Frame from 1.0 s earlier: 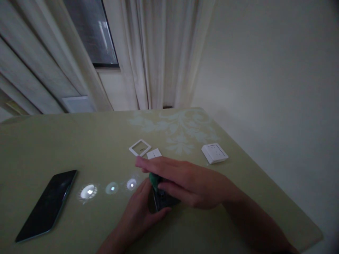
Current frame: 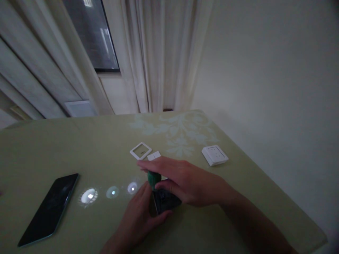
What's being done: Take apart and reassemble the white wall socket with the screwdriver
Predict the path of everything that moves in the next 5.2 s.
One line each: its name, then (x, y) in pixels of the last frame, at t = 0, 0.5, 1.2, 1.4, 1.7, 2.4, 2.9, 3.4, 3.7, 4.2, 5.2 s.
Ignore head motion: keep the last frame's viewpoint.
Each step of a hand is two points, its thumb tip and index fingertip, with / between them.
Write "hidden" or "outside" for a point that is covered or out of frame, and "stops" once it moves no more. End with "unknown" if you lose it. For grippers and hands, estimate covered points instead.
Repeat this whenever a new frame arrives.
green-handled screwdriver: (154, 183) (162, 179) (194, 167) (196, 166) (201, 163) (200, 165) (201, 165) (201, 165) (202, 165) (202, 168) (202, 185)
white socket box with dark inner plate: (165, 198) (166, 198) (173, 205) (173, 205) (173, 205) (173, 205) (173, 205) (173, 205) (173, 205) (172, 205) (168, 203)
left hand: (165, 209)/(162, 186) (166, 211)/(161, 189) (146, 151)/(144, 147) (144, 148)/(145, 150) (166, 181)/(168, 183) (169, 192)/(174, 197) (168, 192)/(172, 196) (170, 193)/(172, 198) (171, 194)/(173, 200) (169, 209)/(169, 183) (164, 212)/(162, 186)
right hand: (156, 187)/(138, 170) (162, 184)/(163, 161) (209, 155)/(204, 155) (211, 154)/(207, 154) (218, 153)/(214, 153) (217, 153)/(214, 153) (217, 153)/(214, 153) (217, 153)/(214, 153) (217, 153)/(214, 154) (217, 155)/(215, 153) (214, 181)/(218, 165)

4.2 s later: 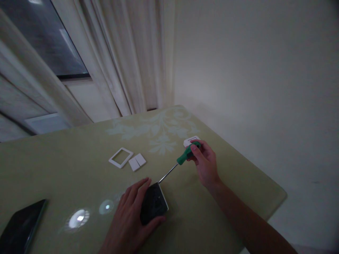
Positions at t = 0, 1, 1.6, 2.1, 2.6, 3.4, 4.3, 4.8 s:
green-handled screwdriver: (181, 160) (177, 177) (156, 182) (135, 181) (139, 184) (143, 184) (142, 185) (146, 181)
white socket box with dark inner plate: (153, 204) (149, 204) (146, 202) (142, 205) (144, 203) stops
left hand: (157, 209)/(153, 182) (152, 213)/(146, 187) (152, 209)/(145, 186) (153, 210)/(149, 188) (155, 203)/(152, 189) (156, 203)/(151, 185) stops
right hand: (191, 145)/(192, 144) (188, 170)/(190, 155) (159, 190)/(149, 162) (131, 190)/(118, 173) (131, 196)/(118, 176) (134, 194)/(123, 175) (134, 196)/(118, 170) (138, 184)/(125, 162)

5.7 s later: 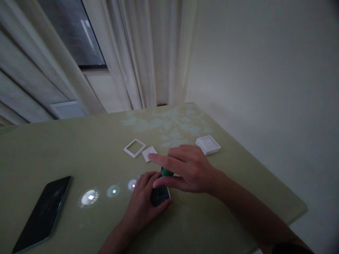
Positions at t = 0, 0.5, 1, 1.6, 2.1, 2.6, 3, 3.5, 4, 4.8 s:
green-handled screwdriver: (166, 174) (165, 172) (167, 171) (161, 170) (161, 173) (168, 175) (183, 158) (187, 155) (185, 158) (186, 158)
white socket box with dark inner plate: (159, 193) (159, 192) (159, 192) (159, 191) (159, 192) (160, 193) (159, 194) (137, 189) (138, 203) (133, 194)
left hand: (166, 196)/(162, 176) (166, 196)/(163, 176) (166, 196)/(163, 177) (166, 196)/(163, 176) (166, 196)/(163, 176) (166, 196)/(163, 175) (168, 204)/(163, 176) (123, 180)/(136, 166) (120, 181)/(141, 170) (121, 180)/(135, 166)
right hand: (159, 181)/(147, 156) (158, 176)/(146, 155) (159, 178)/(150, 156) (160, 178)/(145, 156) (158, 182)/(146, 158) (155, 186)/(150, 162) (163, 161)/(178, 155) (172, 150)/(186, 150) (169, 153)/(183, 152) (173, 155)/(183, 151)

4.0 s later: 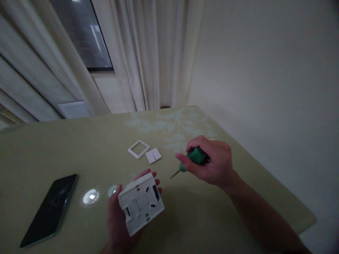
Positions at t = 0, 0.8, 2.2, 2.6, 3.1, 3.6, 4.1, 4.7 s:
green-handled screwdriver: (191, 160) (192, 160) (168, 153) (164, 182) (171, 180) (172, 176) (176, 174) (170, 179)
white socket box with dark inner plate: (141, 204) (136, 195) hidden (146, 191) (150, 200) (161, 190) (161, 191) (159, 193)
left hand: (125, 181)/(145, 171) (125, 180)/(139, 167) unknown
right hand: (175, 155)/(189, 154) (179, 157)/(188, 153) (173, 159)/(180, 154) (161, 186)/(159, 185) (161, 192)/(163, 185) (171, 174)/(162, 182) (175, 210)/(165, 168) (169, 212)/(162, 173)

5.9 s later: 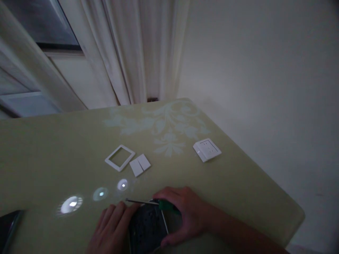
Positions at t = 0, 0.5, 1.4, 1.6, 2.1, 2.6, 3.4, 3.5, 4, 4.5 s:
green-handled screwdriver: (161, 205) (163, 212) (158, 203) (160, 204) (158, 206) (160, 203) (161, 201) (161, 200) (159, 205) (157, 209)
white socket box with dark inner plate: (147, 228) (148, 234) (144, 223) (145, 224) (146, 227) (147, 222) (148, 221) (148, 221) (147, 229) (147, 235)
right hand: outside/(150, 199) outside/(151, 203) outside/(148, 196) outside/(149, 201) (162, 253)/(149, 203) (165, 244)/(150, 199) (164, 245)/(151, 198) (164, 244)/(151, 199) (162, 249)/(149, 201) (162, 252)/(145, 208)

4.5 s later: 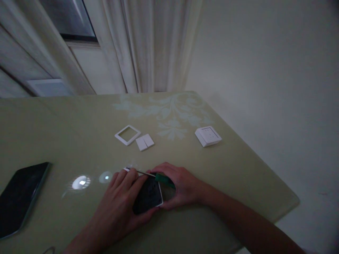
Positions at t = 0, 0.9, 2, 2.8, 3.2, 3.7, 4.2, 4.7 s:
green-handled screwdriver: (158, 177) (158, 174) (158, 174) (175, 173) (174, 171) (173, 167) (164, 166) (171, 158)
white socket box with dark inner plate: (148, 195) (148, 193) (146, 191) (152, 197) (152, 198) (153, 197) (150, 187) (152, 190)
left hand: (153, 203)/(152, 178) (156, 204)/(152, 177) (154, 207)/(149, 173) (147, 212)/(139, 174) (149, 212)/(138, 176) (150, 211)/(141, 174) (147, 202)/(145, 174) (149, 204)/(149, 174)
right hand: (160, 209)/(148, 174) (160, 213)/(151, 172) (160, 210)/(150, 170) (175, 221)/(164, 160) (176, 220)/(163, 160) (178, 220)/(164, 159) (167, 206)/(155, 161) (166, 166)/(165, 161)

